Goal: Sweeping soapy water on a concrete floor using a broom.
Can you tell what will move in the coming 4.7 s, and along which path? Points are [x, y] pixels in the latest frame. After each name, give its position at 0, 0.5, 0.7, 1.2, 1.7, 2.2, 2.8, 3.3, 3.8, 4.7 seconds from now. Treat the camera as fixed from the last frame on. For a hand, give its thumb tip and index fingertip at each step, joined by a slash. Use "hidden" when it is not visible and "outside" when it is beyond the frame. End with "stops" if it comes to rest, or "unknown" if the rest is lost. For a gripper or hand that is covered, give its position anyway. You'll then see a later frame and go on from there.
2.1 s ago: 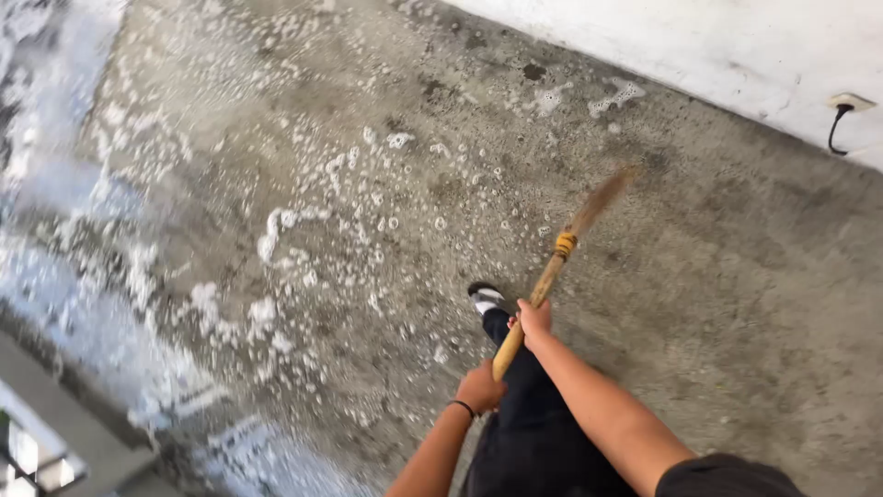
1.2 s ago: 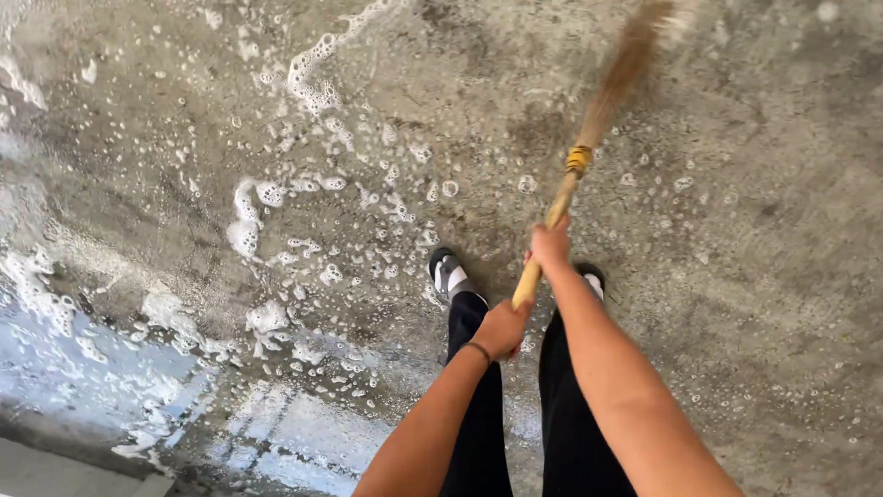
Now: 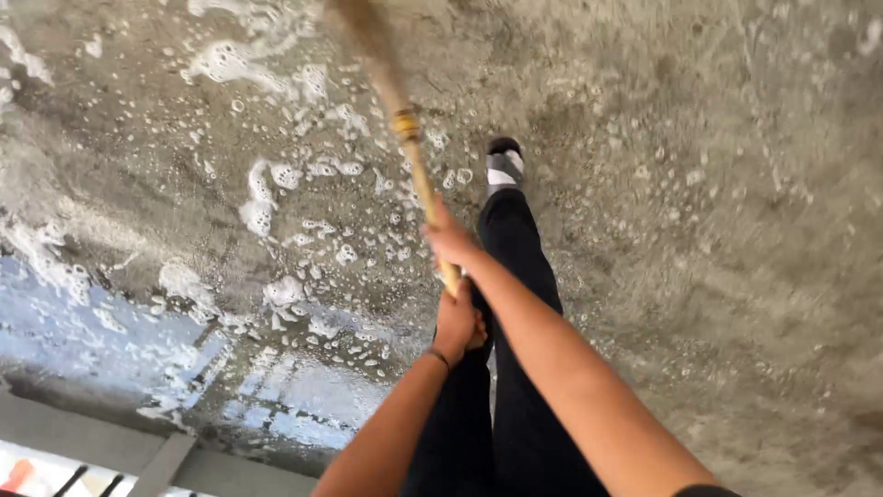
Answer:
stick broom with wooden handle and yellow binding: [406, 130] [322, 18] [270, 78] [225, 56] outside [218, 254] [233, 247] outside outside outside
left hand: [464, 283]/[470, 295] [440, 141]/[451, 162] [433, 155]/[438, 177] [364, 127]/[389, 143] [313, 116]/[339, 135] [319, 237]/[337, 240] [353, 259]/[366, 272] [270, 51]/[274, 74] [207, 29]/[197, 38] outside
right hand: [419, 226]/[432, 196] [379, 119]/[383, 84] [338, 155]/[336, 124] [311, 122]/[299, 83] [312, 99]/[304, 31] [287, 275]/[261, 251] [319, 278]/[296, 248] [244, 24]/outside outside outside

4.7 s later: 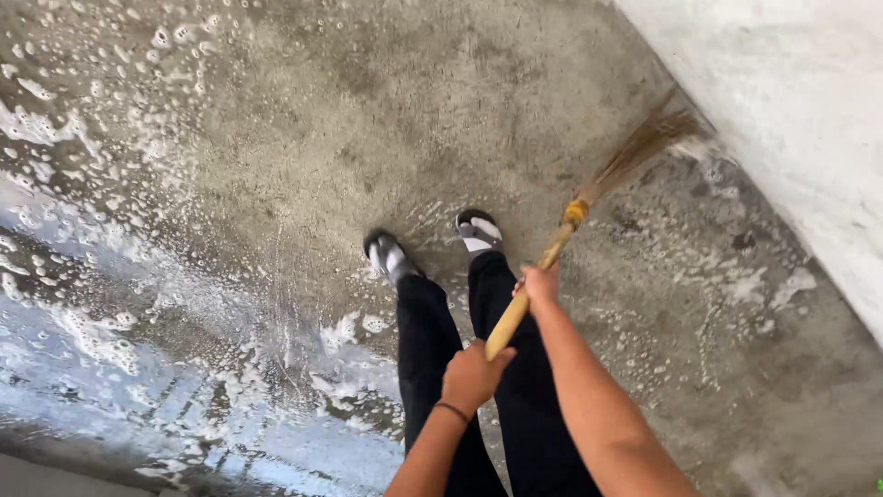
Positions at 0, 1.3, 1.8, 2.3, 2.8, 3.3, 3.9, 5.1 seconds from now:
stick broom with wooden handle and yellow binding: [574, 215] [464, 139] outside outside outside outside outside outside
left hand: [514, 352]/[485, 361] [397, 303]/[387, 313] [309, 213]/[306, 232] [172, 130]/[166, 157] [116, 20]/[136, 56] outside outside outside
right hand: [523, 267]/[538, 261] [425, 208]/[467, 185] [271, 63]/[324, 63] [169, 15]/outside outside outside outside outside

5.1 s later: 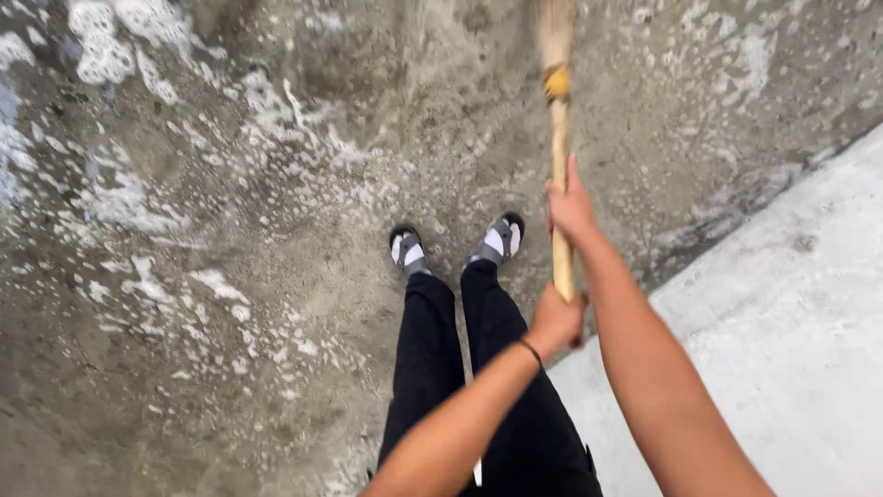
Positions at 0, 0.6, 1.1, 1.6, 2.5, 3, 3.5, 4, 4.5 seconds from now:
stick broom with wooden handle and yellow binding: [557, 90] [519, 151] [458, 171] [500, 140] [539, 51] outside outside outside outside
left hand: [583, 296]/[567, 295] [580, 349]/[566, 343] [573, 333]/[569, 345] [637, 297]/[634, 312] [717, 207]/[716, 212] [776, 32]/[787, 41] [803, 18]/[795, 37] outside outside
right hand: [550, 184]/[568, 158] [530, 241]/[533, 228] [484, 249]/[490, 247] [531, 225]/[535, 214] [604, 155]/[597, 123] outside outside [571, 19]/outside outside

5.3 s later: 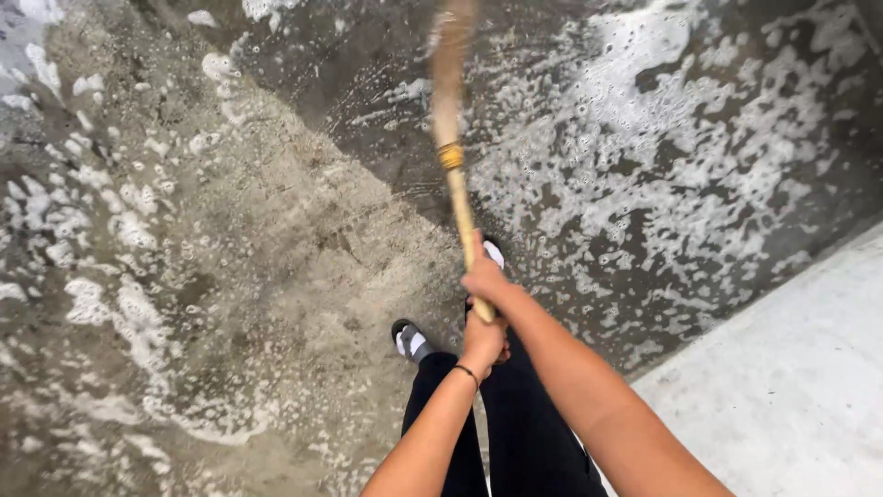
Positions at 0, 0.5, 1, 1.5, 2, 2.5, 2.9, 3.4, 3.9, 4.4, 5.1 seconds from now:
stick broom with wooden handle and yellow binding: [451, 159] [486, 85] [318, 125] [321, 48] outside [243, 31] outside outside outside outside outside
left hand: [507, 319]/[495, 318] [513, 273]/[506, 269] [385, 241]/[401, 259] [353, 185]/[346, 205] [387, 143]/[391, 159] [336, 163]/[338, 177] [369, 11]/[365, 44] outside outside outside outside
right hand: [467, 281]/[477, 232] [464, 194]/[495, 169] [337, 177]/[357, 182] [354, 114]/[373, 101] [409, 47]/[428, 59] [267, 91]/[293, 97] outside outside outside outside outside

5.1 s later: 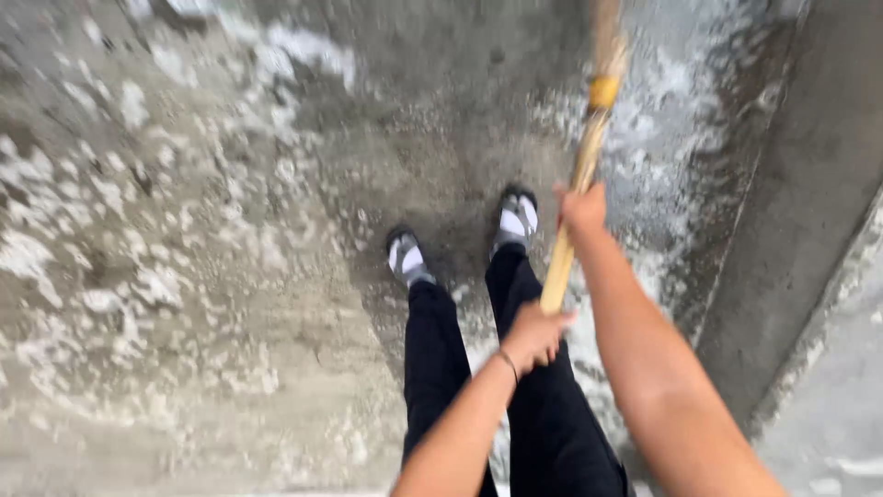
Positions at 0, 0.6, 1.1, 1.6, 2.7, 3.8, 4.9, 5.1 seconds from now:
stick broom with wooden handle and yellow binding: [602, 95] [436, 168] [419, 164] [706, 64] outside outside [685, 297] [664, 227]
left hand: [578, 317]/[561, 321] [483, 370]/[473, 378] [434, 344]/[454, 380] [593, 237]/[586, 274] [733, 91]/[704, 145] [550, 120]/[553, 156] [577, 347]/[542, 365] [511, 312]/[493, 339]
right hand: [554, 187]/[578, 194] [425, 247]/[445, 254] [412, 248]/[423, 262] [628, 149]/[641, 162] [735, 29]/[727, 39] [437, 73]/[454, 82] [575, 305]/[555, 308] [563, 284]/[545, 290]

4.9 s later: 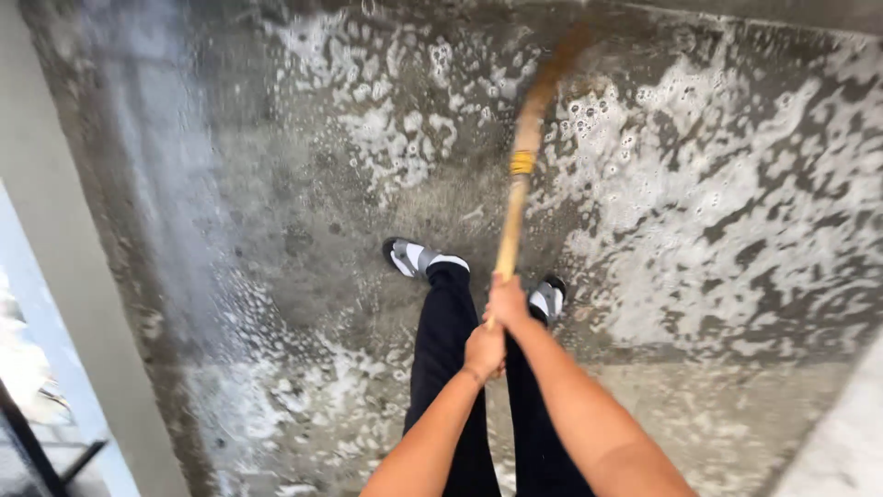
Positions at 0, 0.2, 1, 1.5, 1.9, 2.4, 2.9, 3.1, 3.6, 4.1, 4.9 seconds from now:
stick broom with wooden handle and yellow binding: [521, 166] [442, 185] [562, 245] [739, 290] [538, 286] [656, 354] [430, 322] [557, 283] [618, 284] [845, 228] [828, 286]
left hand: [499, 318]/[510, 347] [473, 338]/[498, 355] [552, 392]/[564, 410] [687, 403]/[680, 429] [539, 431]/[545, 446] [611, 454]/[596, 470] [476, 436]/[490, 440] [552, 416]/[554, 428] [627, 427]/[628, 450] [771, 343]/[751, 341] [779, 413]/[763, 425]
right hand: [498, 270]/[500, 285] [456, 295]/[469, 300] [547, 346]/[549, 351] [680, 357]/[661, 367] [517, 378]/[516, 388] [596, 397]/[584, 401] [454, 408]/[462, 410] [544, 367]/[541, 378] [587, 371]/[579, 377] [862, 318]/[834, 329] [775, 354]/[755, 362]

